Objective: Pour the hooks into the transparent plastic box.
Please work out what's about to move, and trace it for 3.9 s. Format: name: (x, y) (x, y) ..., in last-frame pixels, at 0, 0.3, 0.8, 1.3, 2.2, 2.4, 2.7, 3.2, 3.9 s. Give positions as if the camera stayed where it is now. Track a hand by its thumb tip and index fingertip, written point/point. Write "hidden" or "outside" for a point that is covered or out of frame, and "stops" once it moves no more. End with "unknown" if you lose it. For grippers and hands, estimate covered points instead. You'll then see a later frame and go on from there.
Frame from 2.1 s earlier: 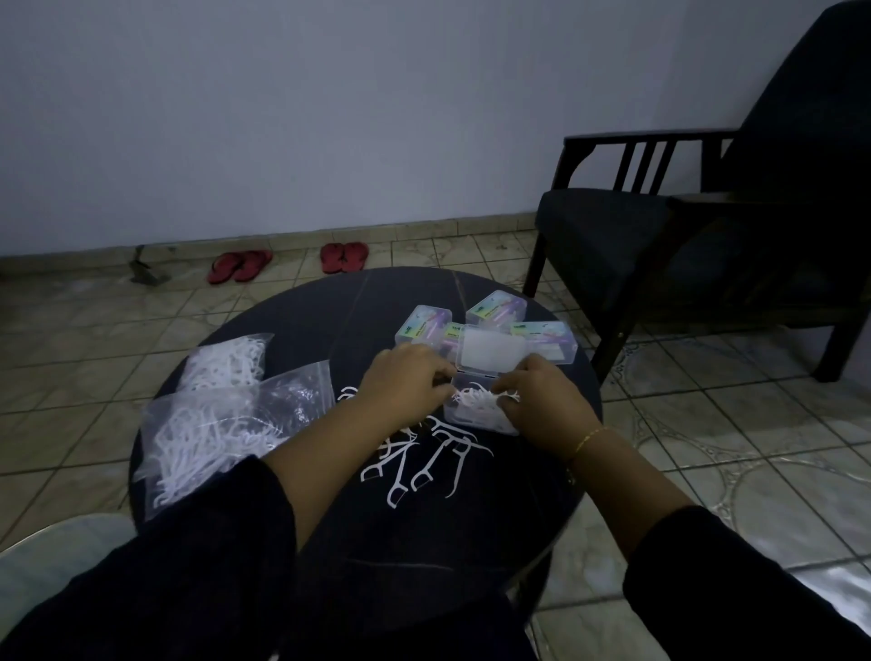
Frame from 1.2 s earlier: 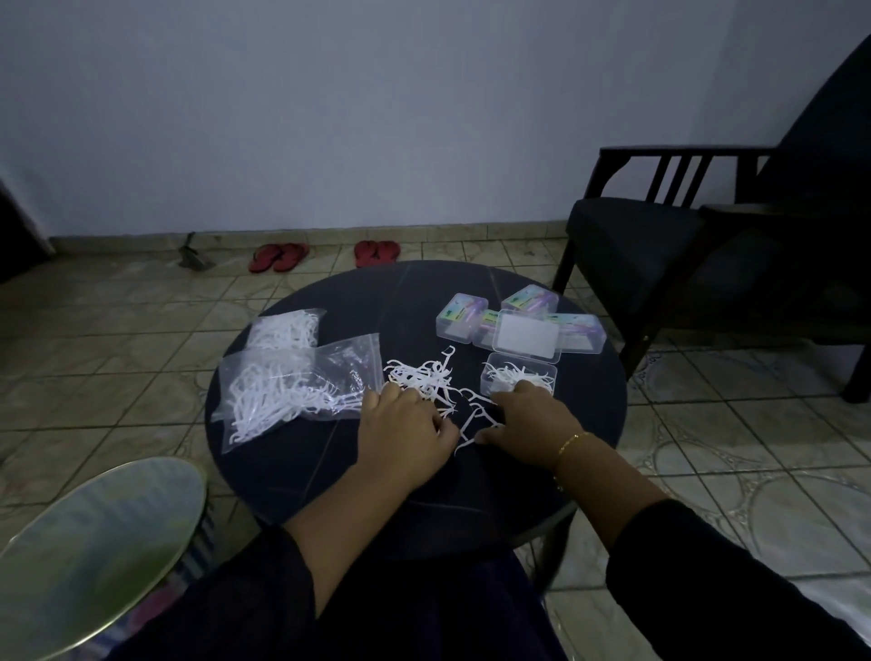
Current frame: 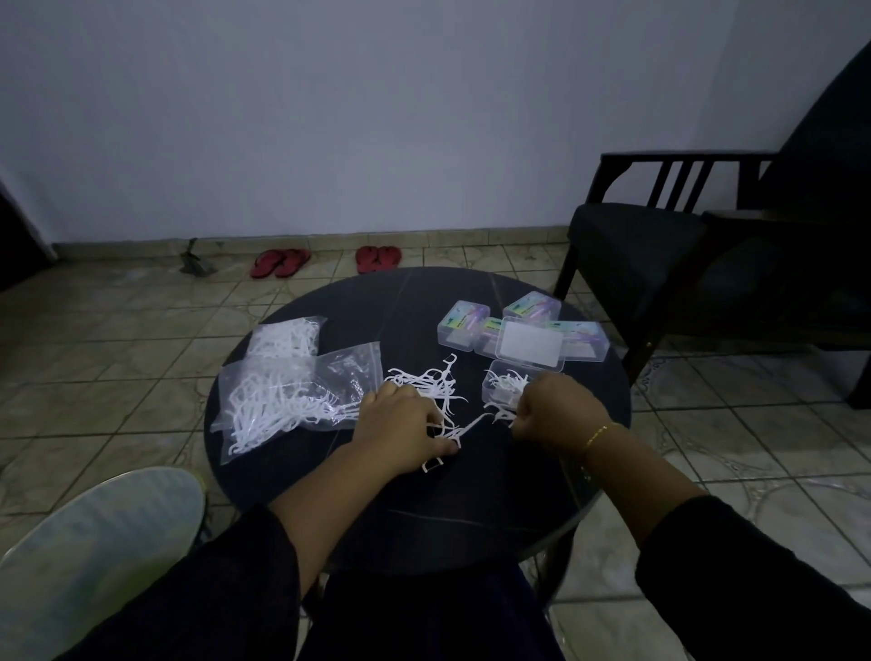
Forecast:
bunch of white floss picks: (433, 395) (435, 393) (432, 391) (433, 391) (444, 438) (443, 446) (448, 447) (464, 448) (481, 447)
small bunch of white floss picks: (504, 410) (505, 377) (502, 379) hidden hidden hidden hidden hidden hidden
left hand: (461, 440)/(444, 414) (462, 441)/(434, 415) (462, 439)/(447, 432) (462, 437)/(447, 433) (425, 452)/(425, 426) (430, 445)/(432, 425) (438, 442)/(442, 421) (443, 411)/(465, 392) (474, 422)/(474, 421)
right hand: (509, 422)/(522, 417) (518, 377)/(533, 373) (507, 374)/(502, 364) (508, 376)/(491, 369) (462, 432)/(469, 420) (459, 427)/(458, 435) (456, 442)/(459, 434) (476, 452)/(490, 447) (500, 453)/(521, 456)

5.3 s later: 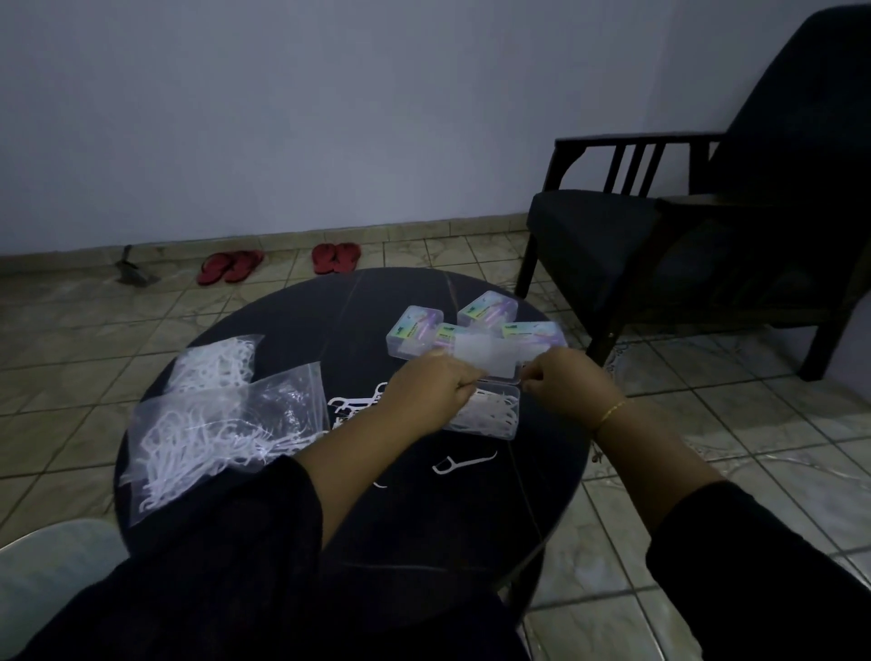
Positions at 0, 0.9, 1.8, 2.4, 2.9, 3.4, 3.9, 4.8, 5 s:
cluster of white floss picks: hidden (356, 464) (413, 455) (430, 447) (461, 394) (466, 399) (470, 404) hidden hidden
left hand: (475, 381)/(489, 368) (339, 456)/(383, 432) (374, 451)/(394, 426) (398, 441)/(395, 438) (429, 424)/(431, 419) (439, 442)/(453, 424) (427, 462)/(420, 461) (467, 401)/(434, 364) (478, 410)/(454, 381)
right hand: (521, 378)/(516, 373) (418, 461)/(430, 461) (436, 465)/(447, 452) (453, 444)/(456, 449) (484, 396)/(489, 405) (491, 380)/(491, 389) (495, 394)/(493, 388) (507, 397)/(511, 385) (504, 400)/(502, 397)

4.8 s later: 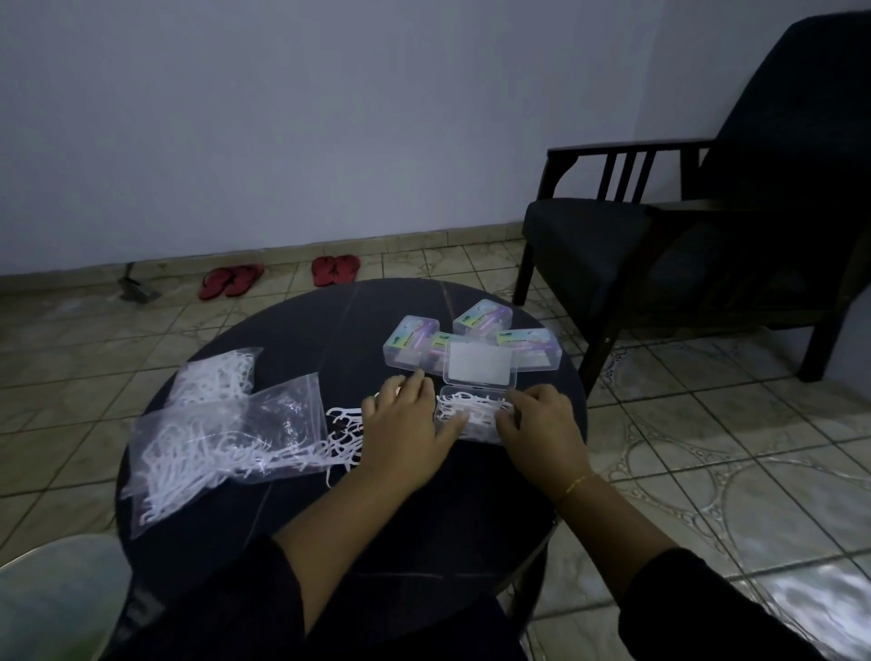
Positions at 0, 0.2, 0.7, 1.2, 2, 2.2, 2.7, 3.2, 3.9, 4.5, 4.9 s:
tangle of white floss picks: (346, 436) (346, 436) (346, 436) (343, 431) (376, 434) (383, 434) (373, 445) stops
left hand: (462, 408)/(429, 373) (473, 417)/(450, 389) (360, 430)/(387, 405) (367, 426)/(351, 418) (369, 407)/(368, 410) (371, 411)/(368, 411) (381, 408)/(367, 411) (453, 380)/(450, 384) (456, 402)/(461, 397) (453, 403)/(455, 379) (427, 405)/(436, 386)
right hand: (502, 404)/(505, 392) (499, 407)/(497, 404) (445, 409)/(443, 394) (386, 417)/(407, 406) (416, 405)/(426, 394) (453, 383)/(463, 375) (477, 395)/(485, 373) (496, 388)/(505, 373) (488, 404)/(488, 392) (485, 403)/(484, 390) (478, 412)/(474, 390)

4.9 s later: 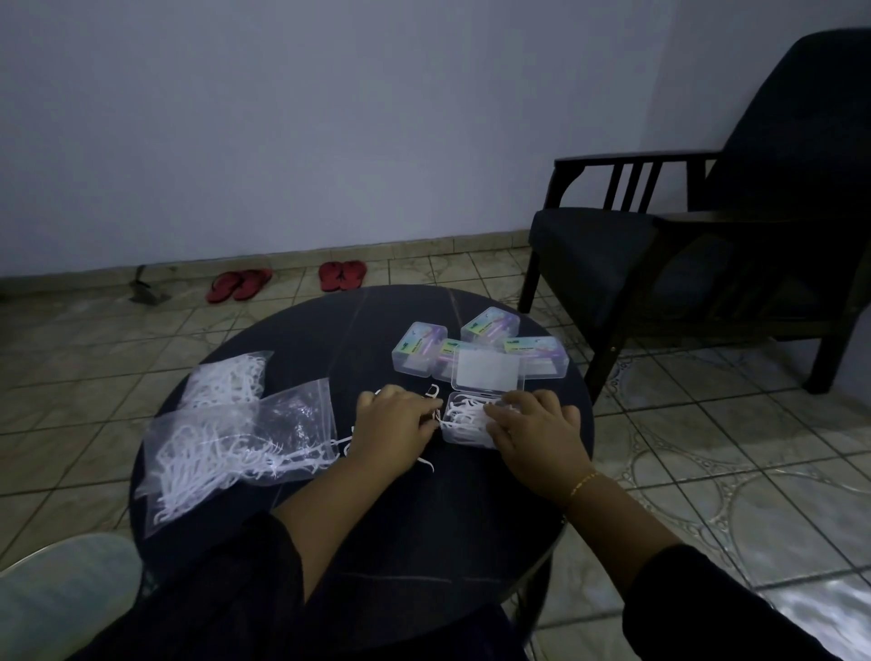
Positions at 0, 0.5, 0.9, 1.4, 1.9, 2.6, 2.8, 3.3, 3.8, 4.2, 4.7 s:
tangle of white floss picks: (382, 450) (382, 450) (382, 450) (382, 450) (382, 450) (382, 450) (382, 450) (382, 450) (375, 456) (391, 450) (393, 466)
left hand: (435, 410)/(445, 391) (453, 433)/(445, 406) (435, 405)/(436, 402) (447, 382)/(444, 387) (488, 391)/(476, 394) (388, 370)/(392, 373) (376, 384)/(387, 383) (385, 399)/(407, 391) (376, 428)/(357, 437) (387, 467)/(379, 433) (386, 452)/(390, 437)
right hand: (487, 418)/(482, 396) (477, 425)/(472, 400) (476, 427)/(473, 400) (496, 408)/(497, 377) (507, 405)/(496, 389) (472, 391)/(464, 373) (431, 394)/(432, 390) (415, 407)/(427, 398) (394, 414)/(404, 405) (393, 483)/(414, 433) (408, 463)/(417, 442)

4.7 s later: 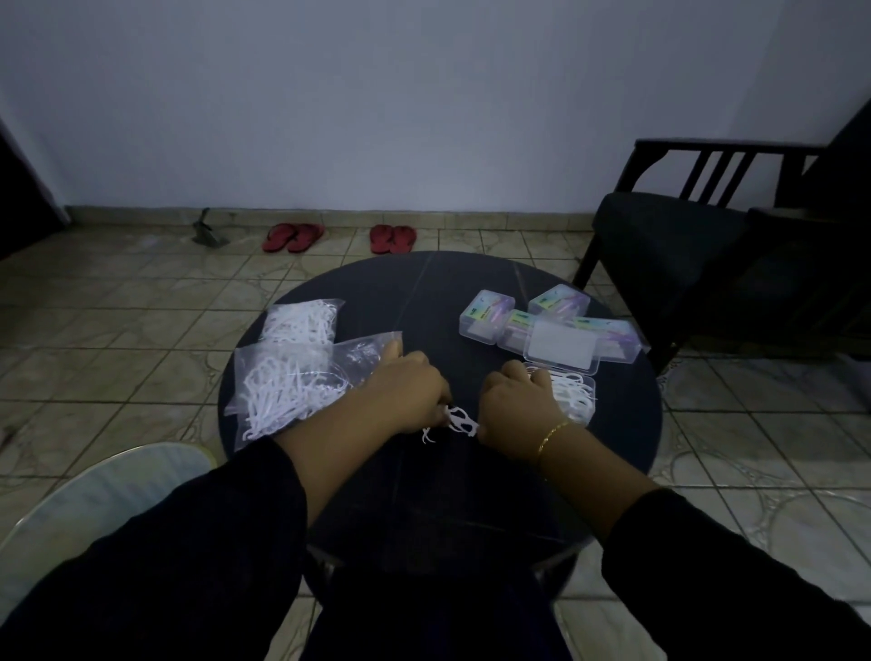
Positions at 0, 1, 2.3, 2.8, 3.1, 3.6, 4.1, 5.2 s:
tangle of white floss picks: (460, 423) (493, 431) (479, 416) (567, 374) (558, 368) hidden hidden hidden
pair of white floss picks: hidden hidden hidden hidden hidden (426, 405) (426, 405) (455, 416)
left hand: (454, 409)/(455, 396) (487, 427)/(491, 414) (473, 413)/(472, 407) (559, 368)/(559, 367) (558, 361)/(561, 351) (516, 390)/(496, 348) (536, 403)/(518, 354) (449, 402)/(455, 395)
right hand: (474, 422)/(481, 404) (550, 360)/(556, 347) (528, 436)/(542, 426) (552, 439)/(559, 424) (560, 412)/(568, 397) (565, 373)/(576, 349) (562, 386)/(573, 358) (477, 457)/(484, 463)

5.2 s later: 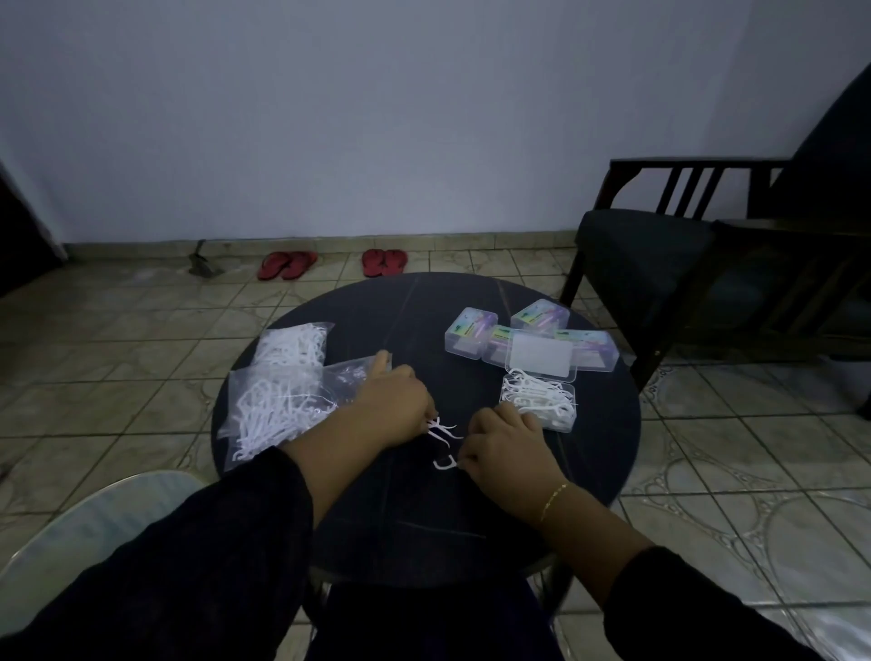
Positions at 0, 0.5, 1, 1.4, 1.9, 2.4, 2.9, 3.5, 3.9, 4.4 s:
white floss pick: (446, 463) (465, 456) (491, 441) (526, 378) hidden hidden hidden hidden hidden hidden
pair of white floss picks: (441, 429) (459, 426) (454, 419) (484, 371) hidden hidden hidden hidden hidden hidden
left hand: (434, 416)/(441, 409) (451, 420)/(454, 415) (450, 419)/(444, 418) (484, 371)/(480, 367) (538, 378)/(542, 362) (506, 390)/(486, 359) (515, 394)/(501, 357) (534, 408)/(490, 352) (523, 407)/(474, 365) (515, 398)/(475, 369)
right hand: (462, 468)/(469, 473) (476, 442)/(475, 432) (504, 441)/(511, 429) (550, 376)/(553, 373) (585, 367)/(581, 367) (549, 394)/(555, 363) (550, 396)/(551, 370) (568, 383)/(599, 354) (556, 392)/(560, 361) (560, 402)/(559, 373)

